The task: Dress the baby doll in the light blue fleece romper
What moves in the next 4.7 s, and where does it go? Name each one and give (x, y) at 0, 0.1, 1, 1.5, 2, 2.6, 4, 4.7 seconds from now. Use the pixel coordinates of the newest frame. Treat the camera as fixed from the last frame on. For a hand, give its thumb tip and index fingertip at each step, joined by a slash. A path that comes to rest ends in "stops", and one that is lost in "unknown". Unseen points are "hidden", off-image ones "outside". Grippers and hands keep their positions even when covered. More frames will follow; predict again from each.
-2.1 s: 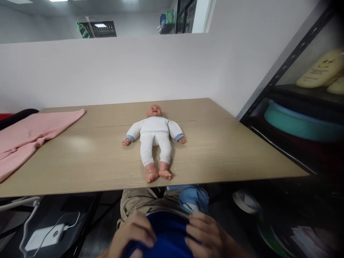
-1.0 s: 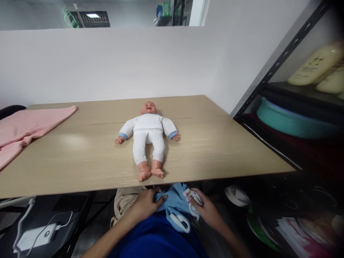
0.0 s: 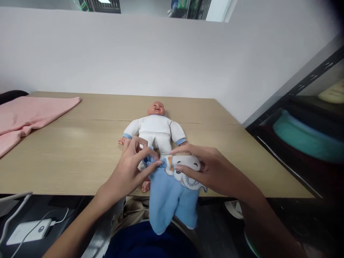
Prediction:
light blue fleece romper: (174, 188) (173, 187) (170, 179) (176, 205) (167, 202) (153, 198) (158, 162) (161, 156)
left hand: (158, 160)/(157, 159) (159, 161)/(158, 155) (163, 170)/(162, 167) (163, 220)/(170, 200) (150, 183)/(163, 182) (145, 187)/(147, 187) (143, 157)/(147, 152) (144, 143)/(142, 146)

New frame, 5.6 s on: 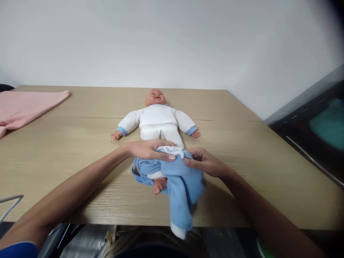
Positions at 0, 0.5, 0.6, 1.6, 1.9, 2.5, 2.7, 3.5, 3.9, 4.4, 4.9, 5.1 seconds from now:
light blue fleece romper: (173, 176) (168, 180) (169, 180) (171, 173) (171, 172) (178, 186) (181, 184) (173, 168) (169, 164) (161, 168) (162, 156) (163, 151)
left hand: (175, 162)/(175, 161) (172, 158)/(181, 156) (171, 161)/(180, 158) (173, 165)/(172, 167) (174, 185)/(171, 180) (170, 179)/(176, 165) (171, 181)/(177, 164) (176, 166)/(174, 161) (174, 167)/(169, 151) (145, 171)/(146, 162) (143, 143)/(143, 143) (144, 138)/(141, 138)
right hand: (181, 162)/(186, 168) (190, 191)/(174, 172) (189, 192)/(174, 172) (202, 196)/(181, 184) (180, 180)/(175, 165) (183, 192)/(186, 182) (193, 187)/(193, 178) (190, 168)/(189, 164) (189, 167)/(187, 157) (184, 165)/(184, 160) (178, 138)/(180, 141) (175, 132)/(177, 135)

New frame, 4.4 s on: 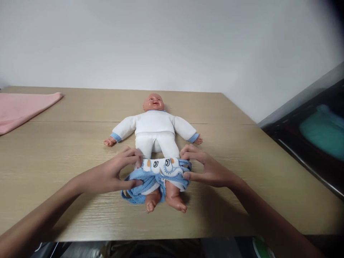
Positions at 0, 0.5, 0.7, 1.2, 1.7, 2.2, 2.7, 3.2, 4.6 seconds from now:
light blue fleece romper: (157, 178) (158, 164) (159, 158) (159, 147) (159, 154) (159, 152) (157, 148) stops
left hand: (141, 181)/(142, 171) (139, 151)/(139, 150) (140, 145)/(137, 144) (142, 129)/(140, 133) (135, 131)/(137, 134) (141, 126)/(138, 132) (134, 132)/(133, 137) (134, 127)/(132, 129) (127, 126)/(129, 129)
right hand: (181, 175)/(181, 168) (175, 144)/(177, 147) (171, 138)/(174, 141) (169, 125)/(172, 127) (172, 134)/(172, 135) (169, 130)/(172, 133) (174, 129)/(171, 131) (175, 129)/(175, 130) (121, 128)/(116, 129)

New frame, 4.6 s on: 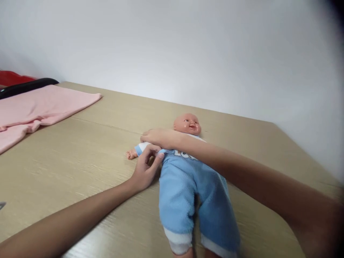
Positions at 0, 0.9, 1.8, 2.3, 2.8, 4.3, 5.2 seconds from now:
baby doll in white top: (189, 166) (186, 172) (188, 170) (188, 165) (188, 165) (188, 170) (188, 169)
light blue fleece romper: (193, 191) (191, 192) (191, 191) (191, 188) (191, 188) (189, 193) (186, 193)
left hand: (163, 153)/(162, 154) (153, 147)/(154, 147) (163, 134)/(159, 138) (162, 135)/(158, 132) unknown
right hand: (150, 146)/(144, 146) (172, 148)/(173, 150) (179, 143)/(181, 145) (191, 138)/(188, 137) (189, 139)/(187, 139) (228, 156)/(233, 147) (228, 158)/(222, 163)

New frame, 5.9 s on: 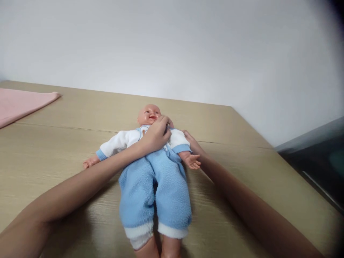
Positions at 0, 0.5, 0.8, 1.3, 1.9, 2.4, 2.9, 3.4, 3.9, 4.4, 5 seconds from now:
light blue fleece romper: (155, 179) (155, 181) (155, 180) (155, 179) (156, 177) (155, 175) (155, 177) (155, 177) (155, 177) (155, 177) (155, 190)
left hand: (166, 130)/(172, 128) (165, 132)/(171, 131) (161, 131)/(166, 131) (161, 135)/(161, 133) (134, 149)/(130, 150) (134, 146)/(131, 144) outside/(122, 220) outside/(125, 240) (142, 222)/(142, 201) (181, 155)/(186, 138) (182, 138)/(186, 128)

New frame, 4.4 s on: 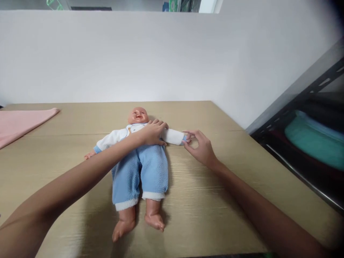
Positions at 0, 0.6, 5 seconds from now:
baby doll in white top: (140, 149) (139, 148) (127, 142)
light blue fleece romper: (140, 166) (137, 164) (111, 161)
left hand: (164, 144)/(167, 129) (160, 129)/(163, 121) (127, 109)/(126, 110)
right hand: (184, 141)/(183, 132) (193, 135)/(197, 134) (147, 154)/(151, 151)

